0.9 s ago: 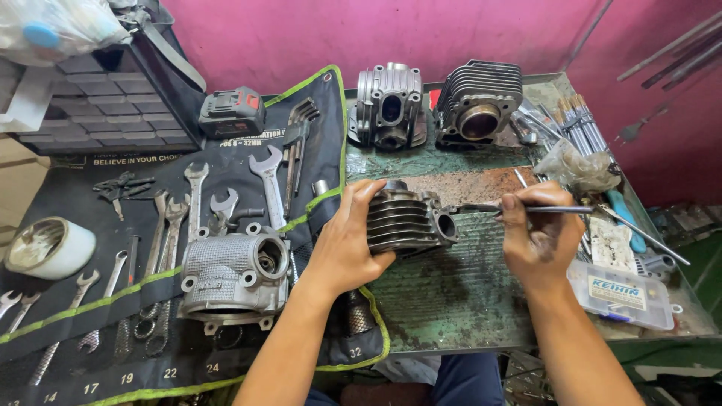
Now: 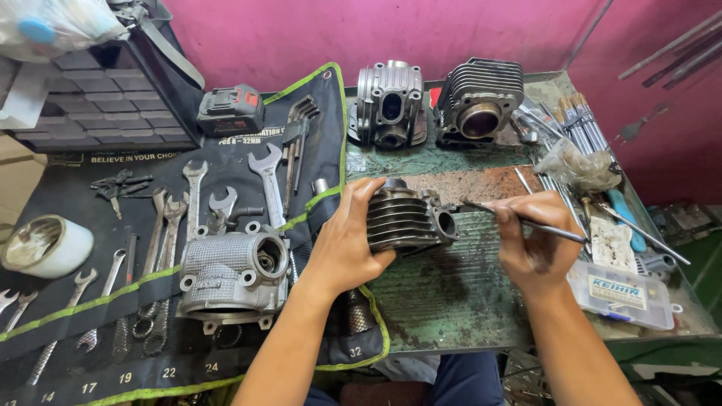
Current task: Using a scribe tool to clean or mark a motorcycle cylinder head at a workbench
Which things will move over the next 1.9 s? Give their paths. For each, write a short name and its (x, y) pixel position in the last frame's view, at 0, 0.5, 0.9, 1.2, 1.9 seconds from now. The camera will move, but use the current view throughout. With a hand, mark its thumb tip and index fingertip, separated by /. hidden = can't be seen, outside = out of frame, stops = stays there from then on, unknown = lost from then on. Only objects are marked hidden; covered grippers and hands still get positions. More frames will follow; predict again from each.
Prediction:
left hand: (384, 254)/(384, 179) (385, 255)/(383, 180) (386, 255)/(382, 180) (386, 254)/(382, 179) (406, 250)/(379, 175)
right hand: (502, 209)/(516, 214) (495, 205)/(511, 211) (510, 215)/(521, 219) (500, 214)/(513, 218) (513, 208)/(532, 210)

